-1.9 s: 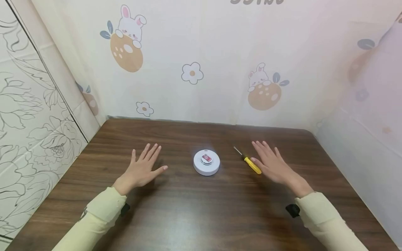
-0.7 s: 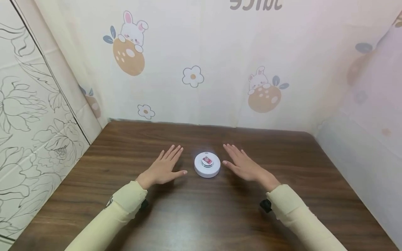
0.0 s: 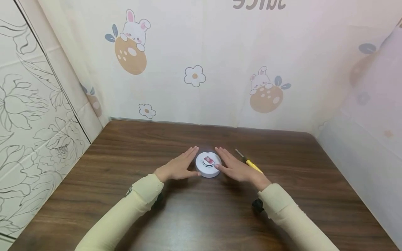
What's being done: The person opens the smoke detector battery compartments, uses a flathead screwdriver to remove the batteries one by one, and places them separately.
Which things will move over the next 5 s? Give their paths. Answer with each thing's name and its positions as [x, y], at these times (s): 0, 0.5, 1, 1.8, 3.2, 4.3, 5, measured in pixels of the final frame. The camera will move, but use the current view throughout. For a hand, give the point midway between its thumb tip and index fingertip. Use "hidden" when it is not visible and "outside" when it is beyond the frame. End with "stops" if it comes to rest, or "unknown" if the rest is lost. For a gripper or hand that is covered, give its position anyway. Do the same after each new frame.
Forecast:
left hand: [205, 161] [210, 163] [210, 163] [211, 162] [214, 162] [209, 157] [205, 156]
right hand: [222, 157] [220, 164] [220, 164] [222, 163] [225, 160] stops

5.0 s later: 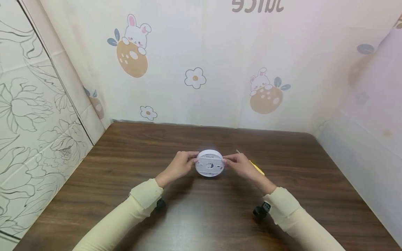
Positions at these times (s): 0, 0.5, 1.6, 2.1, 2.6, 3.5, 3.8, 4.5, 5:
left hand: [205, 157] [205, 158] [205, 166] [205, 166] [207, 161] [211, 170] stops
right hand: [228, 161] [229, 162] [228, 168] [228, 168] [227, 166] [224, 169] stops

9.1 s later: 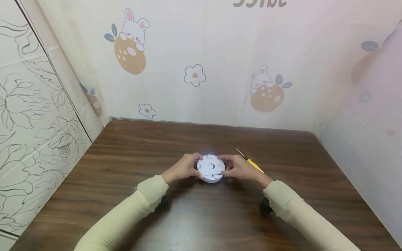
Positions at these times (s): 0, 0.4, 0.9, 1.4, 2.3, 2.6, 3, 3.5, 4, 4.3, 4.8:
white battery cover plate: [211, 166] [212, 167] [211, 167] [211, 168] [211, 167] [211, 167] [211, 167] [212, 166] [213, 158] [213, 152] [219, 143]
right hand: [225, 166] [225, 166] [223, 165] [217, 166] [216, 166] [217, 166] [217, 165] [217, 160] [220, 152] [222, 146] [229, 139]

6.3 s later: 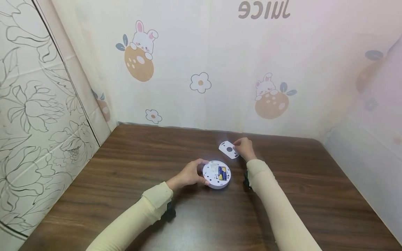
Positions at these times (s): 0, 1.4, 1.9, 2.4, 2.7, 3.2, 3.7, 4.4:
yellow-handled screwdriver: [254, 168] [254, 168] [254, 168] [254, 168] [254, 168] [252, 166] [250, 166] [247, 172]
right hand: [241, 146] [249, 152] [257, 164] [263, 175] [264, 176] [262, 169] [257, 167] [255, 174]

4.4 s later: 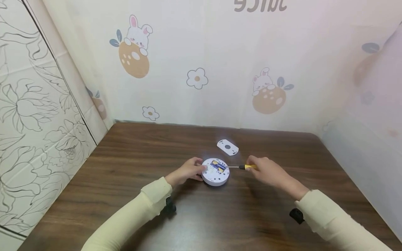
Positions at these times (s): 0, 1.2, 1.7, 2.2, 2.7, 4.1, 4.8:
yellow-handled screwdriver: [246, 167] [234, 163] [238, 164] [240, 167] [241, 169] stops
right hand: [253, 169] [246, 162] [246, 165] [248, 168] [249, 171] [248, 174] [248, 174]

